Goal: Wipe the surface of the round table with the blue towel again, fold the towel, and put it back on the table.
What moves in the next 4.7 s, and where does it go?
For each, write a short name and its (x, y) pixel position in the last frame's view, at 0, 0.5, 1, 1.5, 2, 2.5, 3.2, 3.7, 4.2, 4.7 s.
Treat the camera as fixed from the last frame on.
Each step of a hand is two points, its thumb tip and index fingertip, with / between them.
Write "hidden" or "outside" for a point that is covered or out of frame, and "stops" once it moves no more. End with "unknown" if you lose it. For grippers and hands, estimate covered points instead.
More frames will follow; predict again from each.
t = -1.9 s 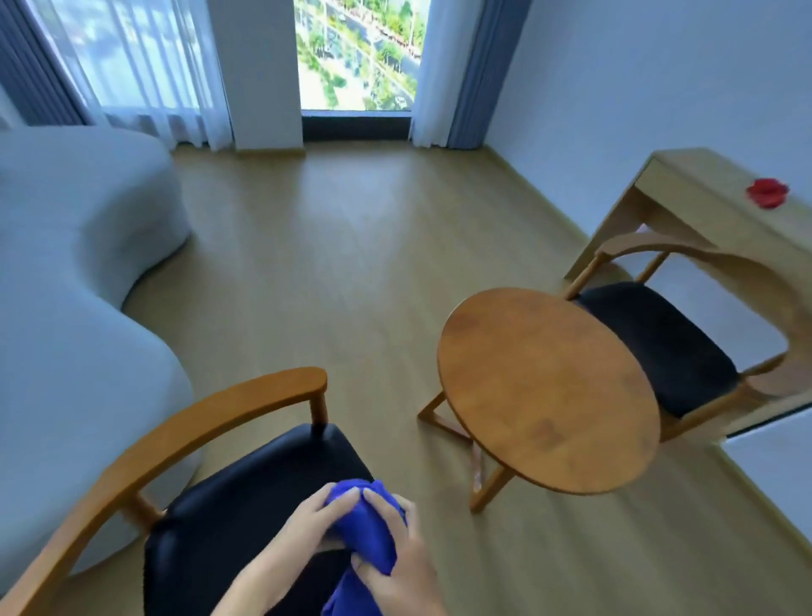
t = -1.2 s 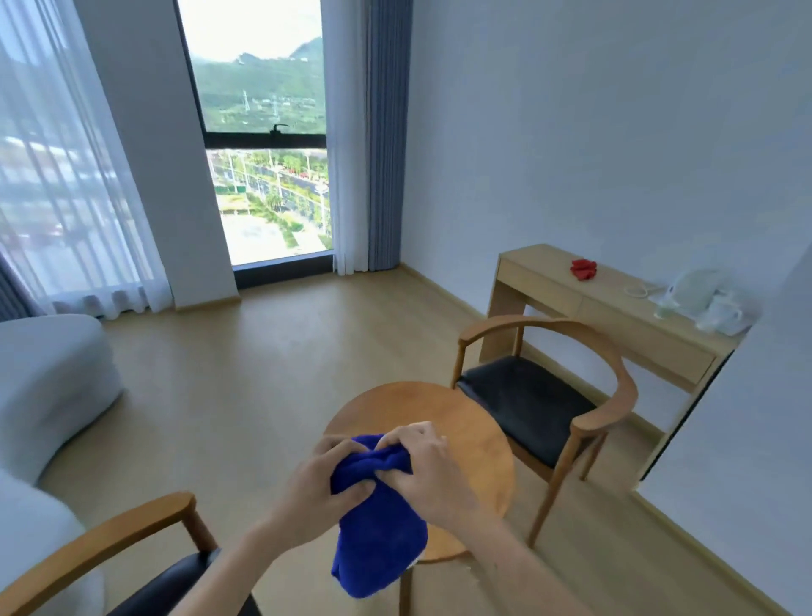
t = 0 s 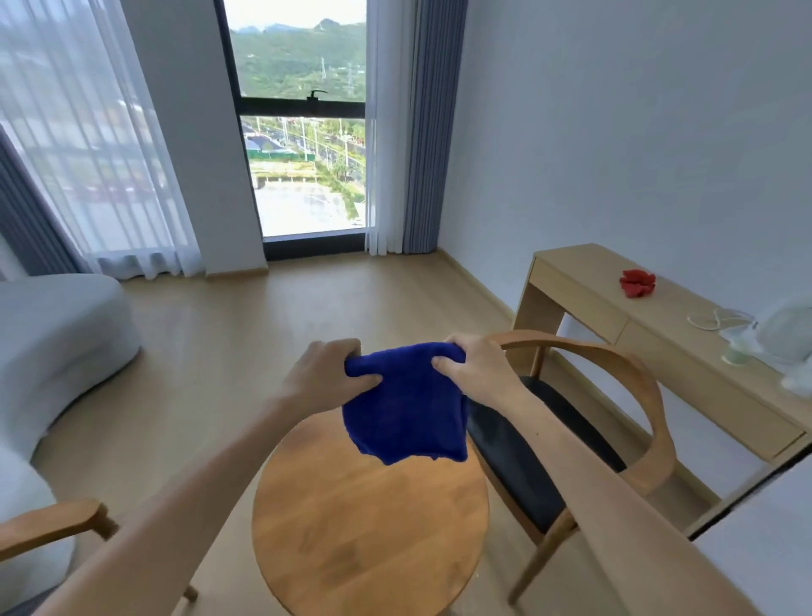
blue towel: (406, 403) (465, 381) (427, 441) (395, 434) (392, 441) (383, 497) (398, 424) (347, 429) (278, 481) (405, 437)
left hand: (373, 374)/(354, 374) (441, 397)/(469, 384) (436, 440)/(424, 418) (388, 446)/(385, 437) (372, 437)/(361, 434) (331, 524)/(323, 512) (315, 507)/(297, 494) (314, 503)/(298, 498) (302, 513)/(287, 511) (302, 518)/(290, 501)
right hand: (434, 355)/(433, 356) (453, 373)/(448, 347) (437, 405)/(424, 393) (426, 401)/(421, 396) (430, 426)/(423, 411) (397, 517)/(381, 498) (388, 429)/(395, 411) (343, 437)/(344, 422) (275, 494)/(270, 477) (390, 439)/(403, 428)

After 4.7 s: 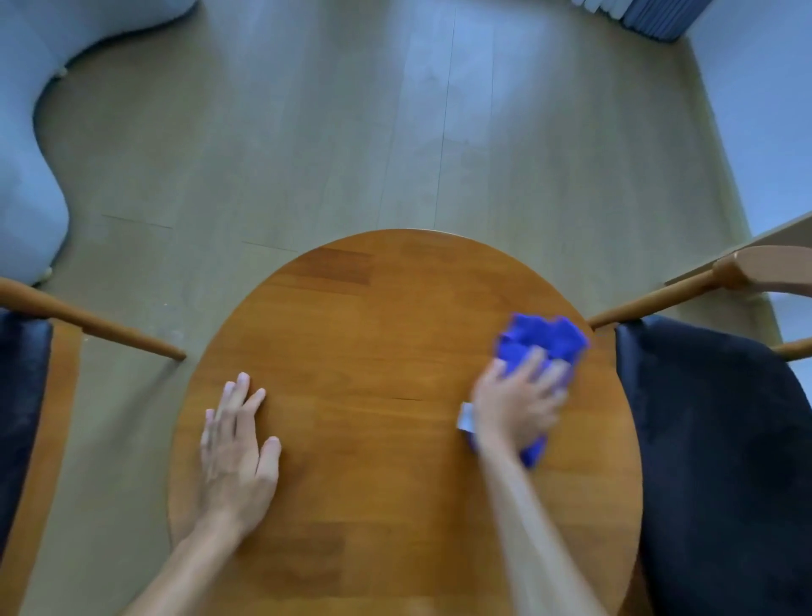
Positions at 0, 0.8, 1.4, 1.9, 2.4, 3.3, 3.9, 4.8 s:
blue towel: (527, 375) (376, 418) (387, 446) (252, 479) (226, 569) outside (478, 439) (434, 396)
left hand: (271, 436)/(266, 384) (266, 413)/(248, 370) (461, 487)/(461, 437) (321, 497)/(316, 445) (277, 584)/(272, 529) (311, 504)/(295, 458) (319, 502)/(297, 461) (318, 440)/(271, 391)
right hand: (496, 362)/(528, 353) (339, 426)/(375, 392) (521, 460)/(523, 423) (524, 458)/(525, 421) (530, 461)/(524, 422) outside (435, 443)/(447, 398) (422, 408)/(428, 373)

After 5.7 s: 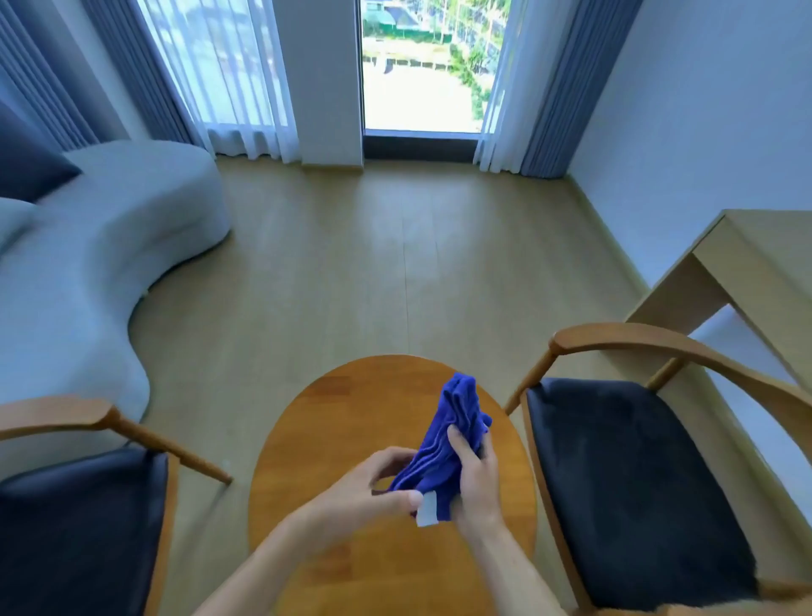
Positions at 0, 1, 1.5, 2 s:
blue towel: (448, 451) outside (389, 542) (400, 578)
left hand: (425, 503)/(427, 462) outside/(467, 568) (312, 530)/(317, 526) (339, 565)/(349, 558)
right hand: (447, 427)/(450, 413) (545, 555)/(534, 542) (489, 485)/(475, 475) (465, 548)/(457, 546)

